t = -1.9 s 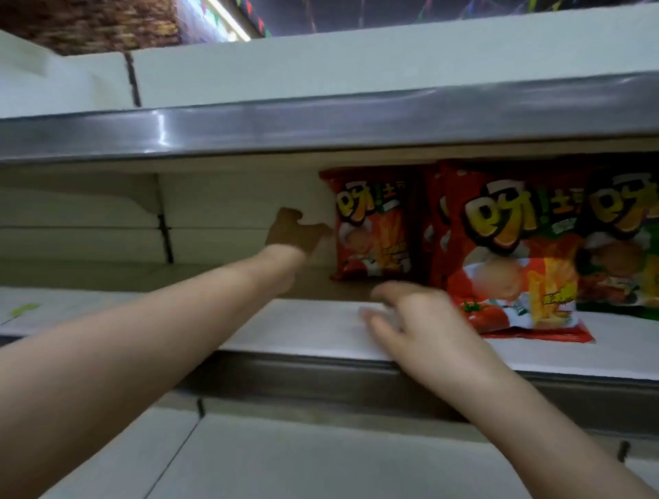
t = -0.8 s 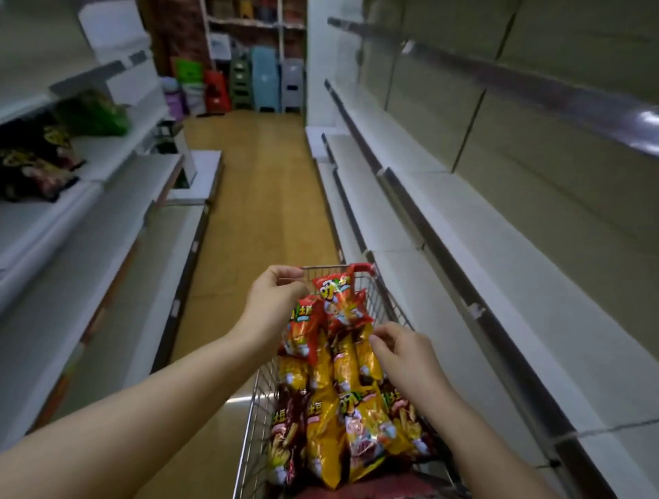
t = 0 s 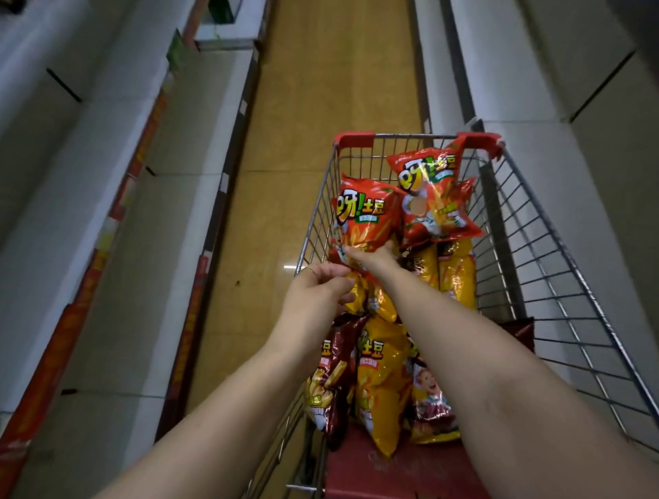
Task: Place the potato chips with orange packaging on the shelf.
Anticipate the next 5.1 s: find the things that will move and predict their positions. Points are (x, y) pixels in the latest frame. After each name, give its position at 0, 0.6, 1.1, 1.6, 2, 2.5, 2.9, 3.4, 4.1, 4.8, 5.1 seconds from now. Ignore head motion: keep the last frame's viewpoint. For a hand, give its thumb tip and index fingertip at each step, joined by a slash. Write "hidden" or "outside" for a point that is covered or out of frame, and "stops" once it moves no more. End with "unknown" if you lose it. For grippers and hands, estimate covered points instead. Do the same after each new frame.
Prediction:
orange potato chip bag: (368, 220) (442, 266) hidden hidden hidden hidden hidden hidden hidden hidden hidden
left hand: (350, 279)/(351, 274) (394, 287)/(378, 269) unknown
right hand: (347, 246)/(388, 241) (448, 280)/(451, 272) unknown

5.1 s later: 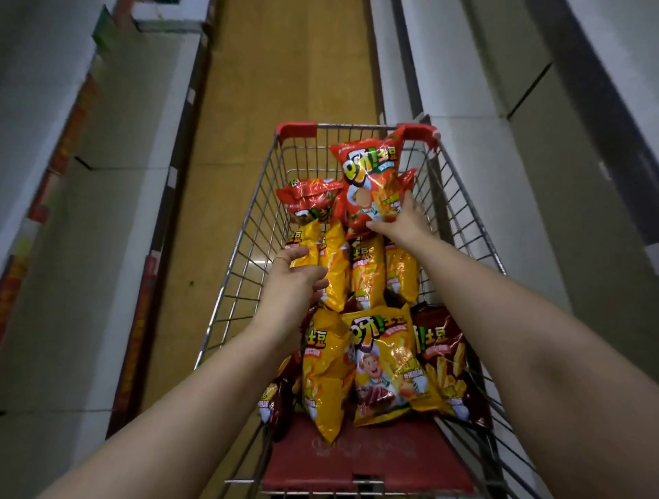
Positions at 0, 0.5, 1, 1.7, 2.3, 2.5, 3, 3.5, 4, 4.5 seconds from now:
orange potato chip bag: (372, 182) (373, 212) (498, 120) hidden hidden hidden hidden hidden hidden hidden
right hand: (366, 222)/(407, 190) (372, 239)/(386, 225) (600, 402)/(651, 138) unknown

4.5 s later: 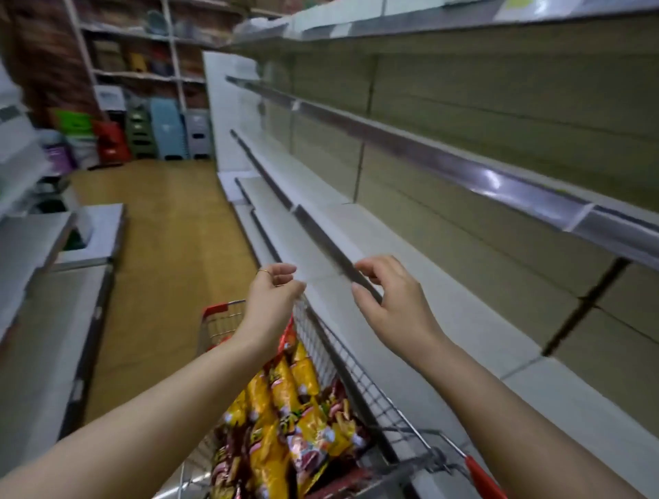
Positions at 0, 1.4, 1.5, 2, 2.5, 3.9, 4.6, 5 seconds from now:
orange potato chip bag: hidden (279, 317) (279, 302) (283, 287) (313, 217) outside outside outside
left hand: (297, 285)/(292, 273) (254, 357)/(250, 354) (255, 349)/(250, 346) (280, 291)/(261, 289) (307, 203)/(325, 219) outside unknown
right hand: (349, 285)/(345, 267) (280, 328)/(279, 332) (281, 321)/(282, 321) (313, 262)/(315, 255) (343, 241)/(357, 213) outside outside outside

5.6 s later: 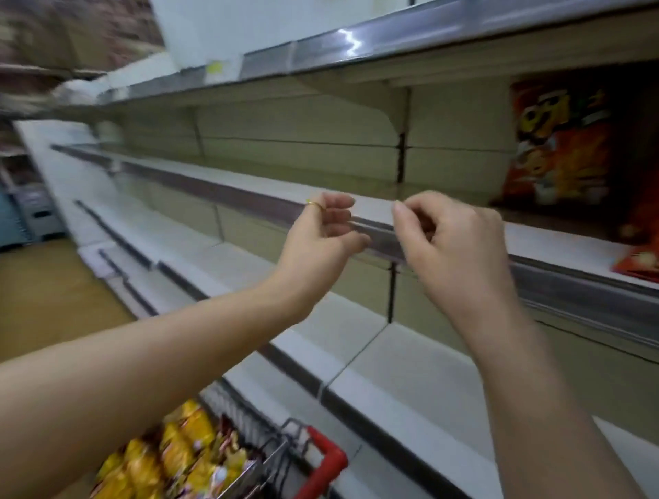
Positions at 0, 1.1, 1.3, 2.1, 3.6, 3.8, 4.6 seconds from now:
orange potato chip bag: hidden (111, 406) (120, 407) (107, 366) (528, 170) (543, 163) (559, 148)
left hand: (355, 240)/(348, 209) (90, 443)/(86, 440) (99, 450)/(93, 445) (100, 390)/(87, 400) (524, 173)/(514, 174) (519, 182)/(517, 178) (530, 188)/(531, 144)
right hand: (386, 203)/(384, 221) (121, 425)/(127, 409) (120, 429)/(119, 410) (149, 341)/(141, 347) (557, 169)/(611, 119) (569, 171)/(611, 148) (577, 195)/(586, 200)

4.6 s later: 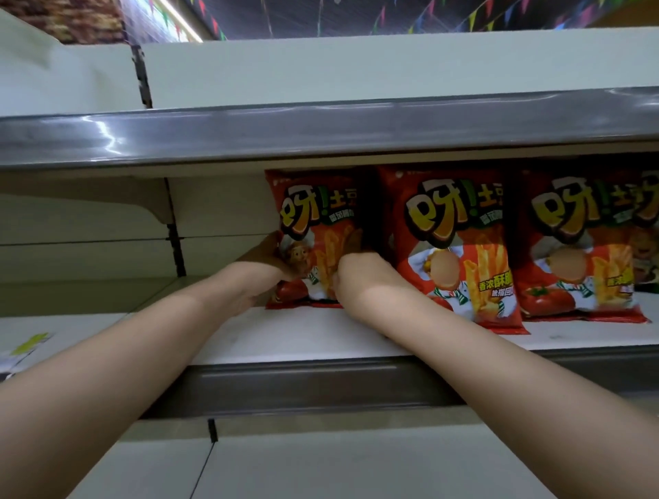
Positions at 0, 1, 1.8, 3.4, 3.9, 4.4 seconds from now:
orange potato chip bag: (314, 239) hidden hidden hidden hidden (177, 342)

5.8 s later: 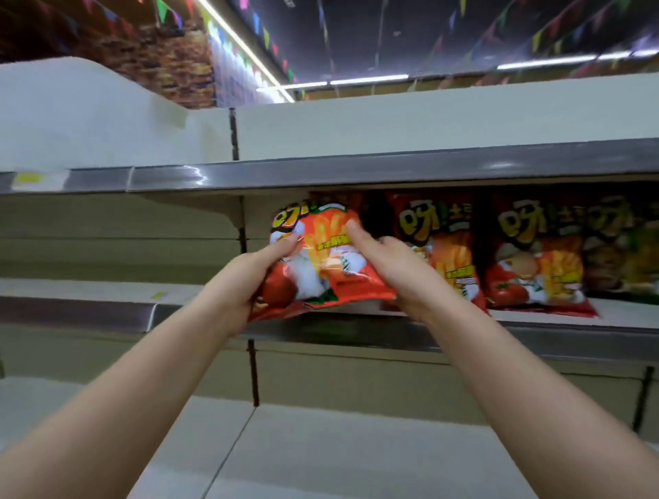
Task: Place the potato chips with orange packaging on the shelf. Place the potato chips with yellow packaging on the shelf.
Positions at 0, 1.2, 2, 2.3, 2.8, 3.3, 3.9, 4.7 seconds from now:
orange potato chip bag: (319, 259) (329, 250) hidden hidden hidden hidden hidden hidden
left hand: (308, 242)/(317, 259) (313, 259)/(292, 248) outside outside outside outside outside outside
right hand: (330, 229)/(353, 247) (343, 276)/(351, 241) outside outside outside outside outside outside

